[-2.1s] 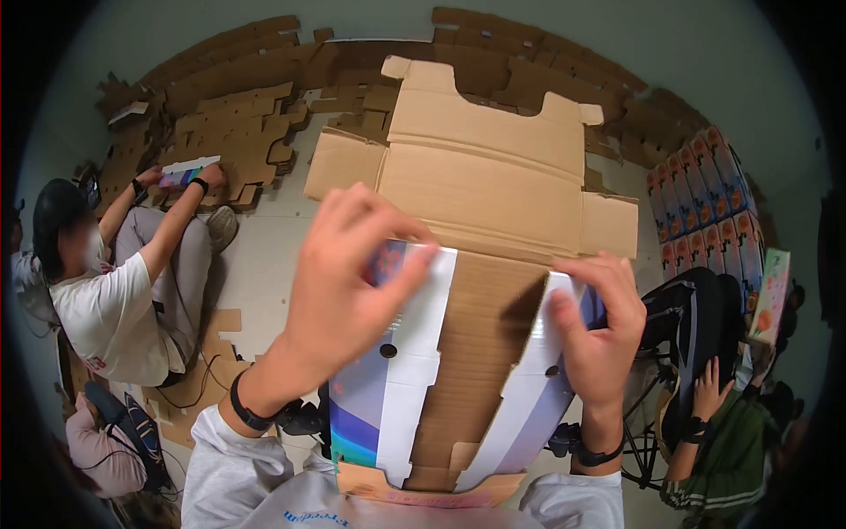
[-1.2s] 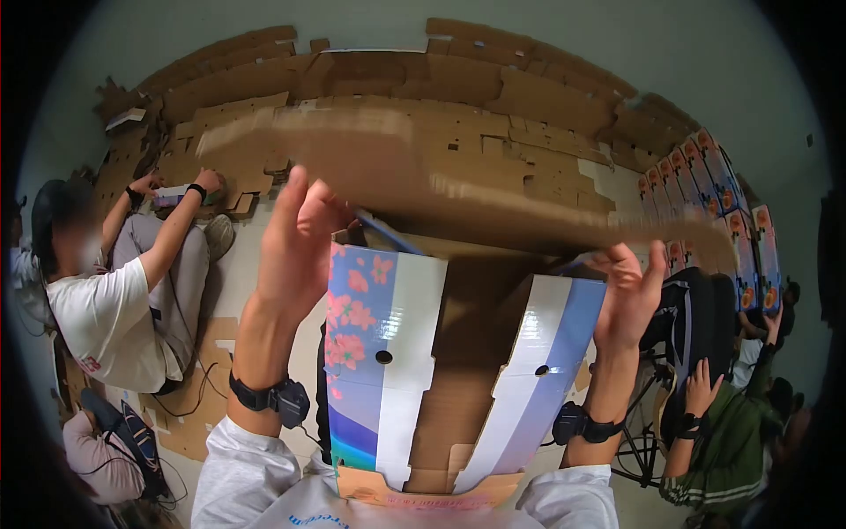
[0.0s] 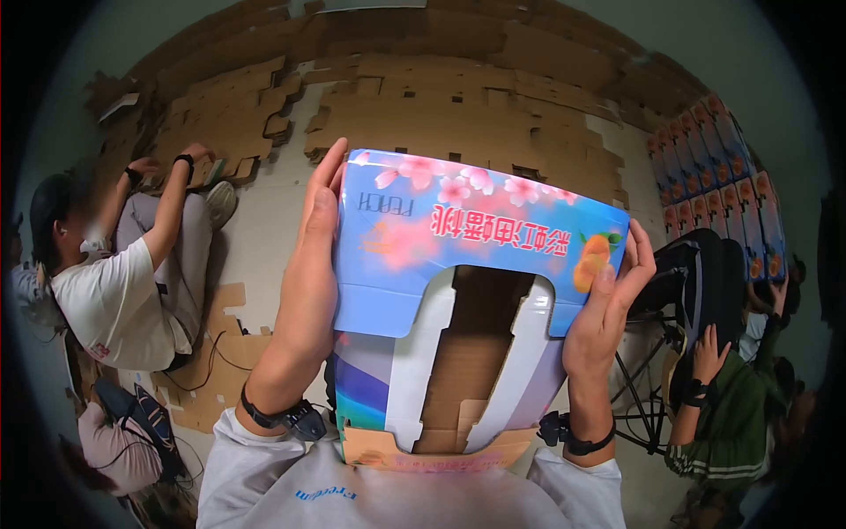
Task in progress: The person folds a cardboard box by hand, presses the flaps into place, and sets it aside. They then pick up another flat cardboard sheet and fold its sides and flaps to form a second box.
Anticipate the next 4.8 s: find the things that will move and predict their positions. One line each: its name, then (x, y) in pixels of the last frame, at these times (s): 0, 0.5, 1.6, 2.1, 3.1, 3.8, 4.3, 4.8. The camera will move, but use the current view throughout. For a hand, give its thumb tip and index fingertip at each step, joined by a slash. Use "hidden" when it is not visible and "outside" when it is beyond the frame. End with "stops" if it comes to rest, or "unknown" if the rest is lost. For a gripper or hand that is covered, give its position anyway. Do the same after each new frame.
colorful peach-print cardboard box: (473, 311) (472, 310) (560, 324) (585, 292) (736, 303) stops
colorful peach-print cardboard box: (443, 122) (443, 122) (443, 122) (443, 122) (433, 116) (415, 105) (507, 173) (474, 192)
left hand: (324, 183)/(350, 148) (329, 330)/(334, 232) (403, 282)/(428, 253) (404, 297)/(430, 273) (385, 297)/(407, 276) (385, 294)/(408, 275) (326, 229)/(362, 219) (286, 297)/(281, 249)
right hand: (608, 268)/(628, 223) (615, 264)/(612, 236) (662, 338)/(643, 317) (593, 337)/(574, 332) (509, 210)/(513, 213) (520, 152)/(518, 155) (452, 371)/(433, 328) (548, 379)/(535, 343)

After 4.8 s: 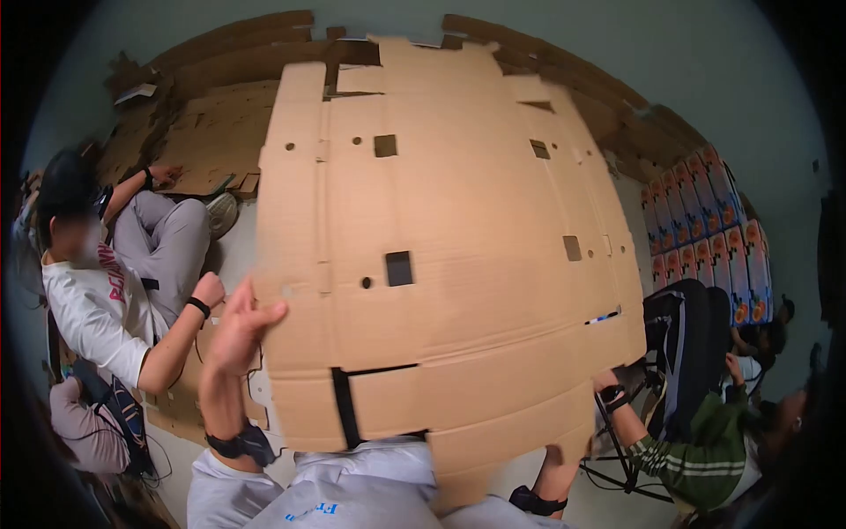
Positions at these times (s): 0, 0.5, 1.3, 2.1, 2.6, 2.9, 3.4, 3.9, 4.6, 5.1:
colorful peach-print cardboard box: (469, 231) (412, 262) (448, 313) (461, 263) (456, 249) (448, 244) (446, 257) (432, 266) (464, 241) (470, 241)
left hand: (289, 307)/(287, 263) (294, 359)/(293, 296) (337, 416)/(347, 394) (364, 382)/(383, 333) (365, 346)/(392, 327) (377, 367)/(392, 309) (241, 314)/(244, 291) (232, 369)/(206, 319) (442, 379)/(470, 368) (454, 366)/(491, 351)
right hand: (526, 408)/(515, 375) (551, 382)/(541, 353) (518, 429)/(497, 447) (614, 388)/(648, 368) (522, 405)/(524, 413) (477, 393)/(477, 385) (511, 381)/(578, 329) (494, 387)/(585, 308) (499, 344)/(556, 312) (567, 295)/(580, 258)

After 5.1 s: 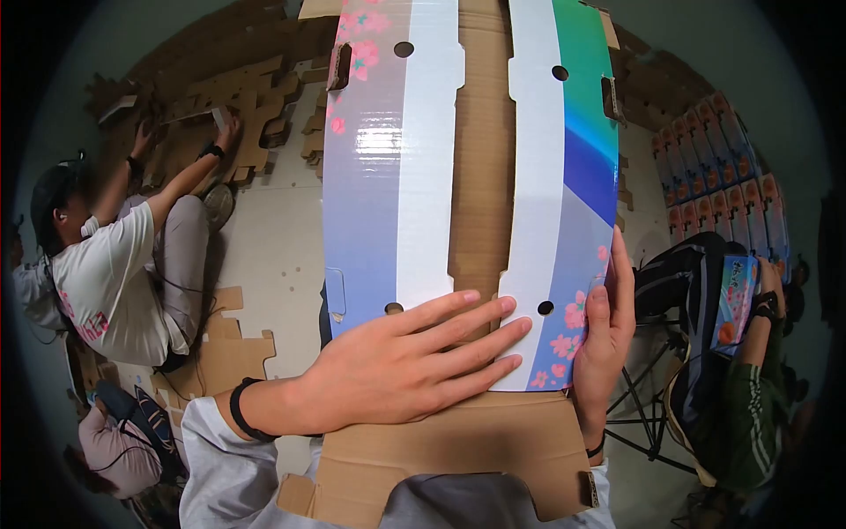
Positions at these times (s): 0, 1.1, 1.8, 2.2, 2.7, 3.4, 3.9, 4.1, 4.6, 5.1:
colorful peach-print cardboard box: (478, 218) (480, 221) (481, 222) (478, 226) (474, 196) (488, 199) (499, 212) (494, 215) (506, 228) (501, 231)
left hand: (471, 373)/(513, 353) (390, 287)/(339, 193) (323, 319)/(355, 287) (358, 445)/(360, 389) (374, 353)/(301, 269) (375, 346)/(324, 254) (383, 359)/(326, 267) (383, 358)/(329, 271) (319, 308)/(349, 249) (392, 329)/(442, 285)
right hand: (600, 280)/(612, 230) (527, 331)/(446, 317) (530, 327)/(458, 315) (523, 329)/(458, 308) (639, 310)/(609, 282) (615, 304)/(599, 322) (616, 296)/(592, 321) (602, 283)/(613, 277) (583, 317)/(619, 285) (544, 326)/(549, 297)

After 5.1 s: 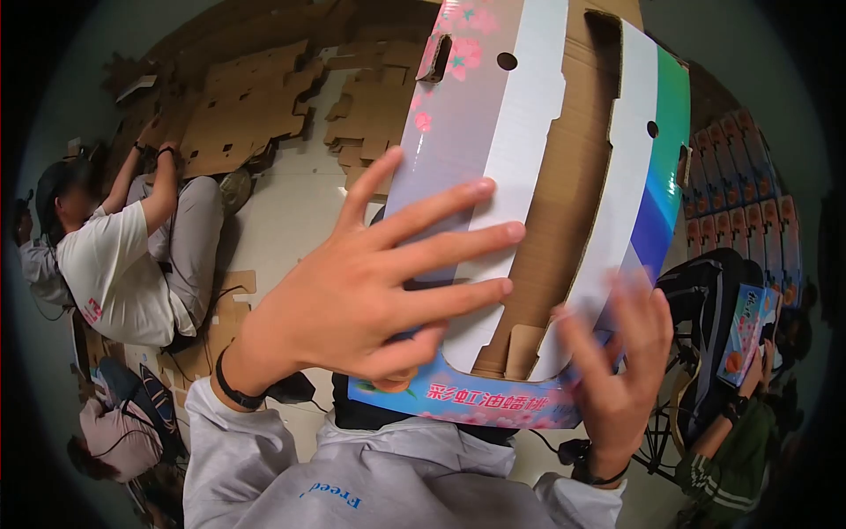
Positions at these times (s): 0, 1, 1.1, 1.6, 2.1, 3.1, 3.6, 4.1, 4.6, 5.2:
colorful peach-print cardboard box: (549, 231) (514, 250) (511, 268) (511, 303) (496, 339) (506, 289) (505, 342) (525, 348) (531, 347) (546, 338)
left hand: (426, 330)/(482, 285) (452, 392)/(416, 375) (433, 424)/(400, 412) (471, 251)/(491, 136) (460, 203)/(461, 182) (433, 125)/(442, 93) (352, 140)/(383, 151) (410, 188)/(436, 121) (418, 161)/(451, 130) (449, 149)/(475, 120)
right hand: (582, 334)/(592, 304) (500, 411)/(510, 411) (477, 447)/(484, 447) (630, 338)/(639, 295) (586, 258)/(611, 216) (622, 171)/(619, 138) (695, 224)/(642, 204) (682, 267)/(667, 262) (686, 243)/(660, 227) (697, 252)/(687, 238)

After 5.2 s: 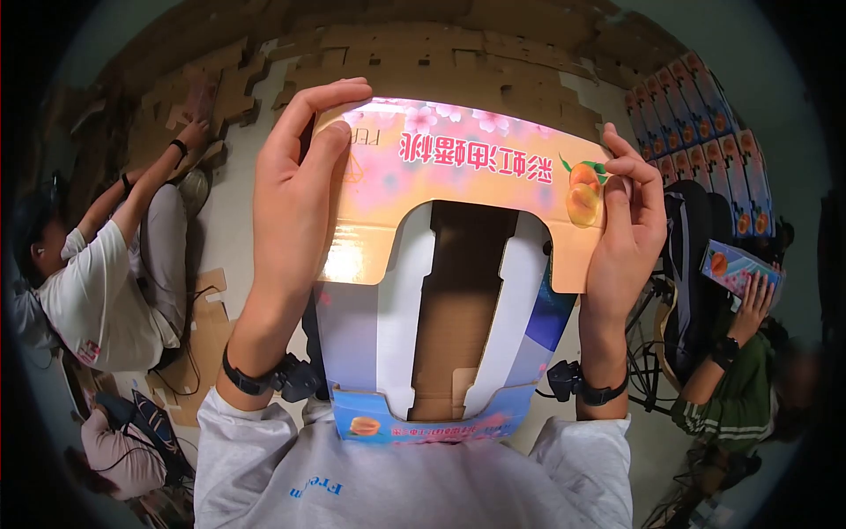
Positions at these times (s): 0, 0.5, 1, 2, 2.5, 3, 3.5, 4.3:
colorful peach-print cardboard box: (460, 271) (441, 280) (449, 280) (433, 280) (431, 275) stops
left hand: (342, 119)/(365, 90) (329, 126)/(357, 103) (347, 147)/(361, 119) (296, 259)/(309, 195) (340, 272)/(314, 184) (314, 249)/(307, 187) (302, 282)/(297, 238) (324, 276)/(307, 246)
right hand: (620, 179)/(604, 165) (591, 178)/(586, 154) (594, 184)/(586, 166) (594, 183)/(581, 173) (595, 186)/(582, 174) stops

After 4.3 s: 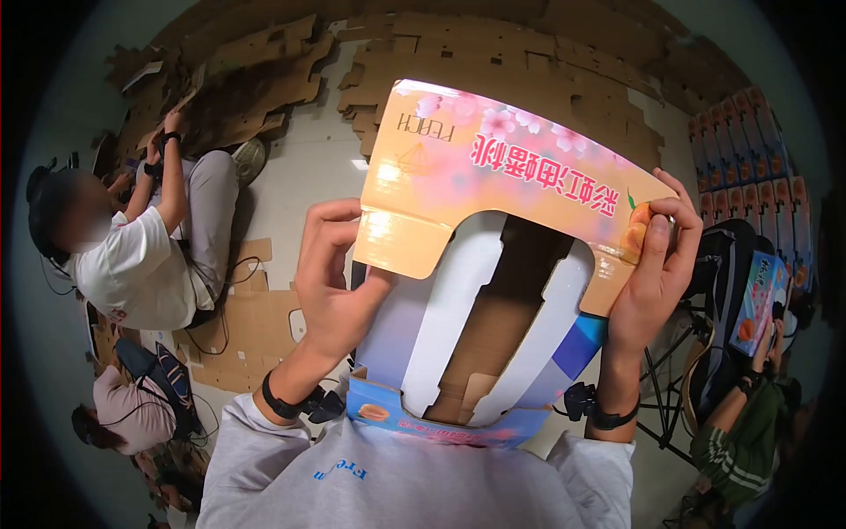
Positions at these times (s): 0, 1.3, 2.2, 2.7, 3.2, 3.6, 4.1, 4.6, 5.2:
colorful peach-print cardboard box: (505, 271) (501, 271) (491, 285) (499, 282) (499, 291) (501, 279) (506, 281) (551, 275) (615, 250)
left hand: (390, 261)/(378, 229) (455, 329)/(460, 306) (455, 370)/(455, 340) (452, 384)/(441, 368) (435, 358)/(459, 307) (441, 347)/(449, 296) (459, 312)/(515, 283) (460, 350)/(509, 367) (438, 236)/(450, 230)
right hand: (660, 214)/(653, 202) (531, 314)/(548, 314) (479, 376)/(511, 357) (468, 400)/(493, 395) (504, 359)/(558, 318) (514, 369)/(599, 317) (552, 368)/(580, 309) (610, 346)/(622, 286) (617, 289)/(599, 273)

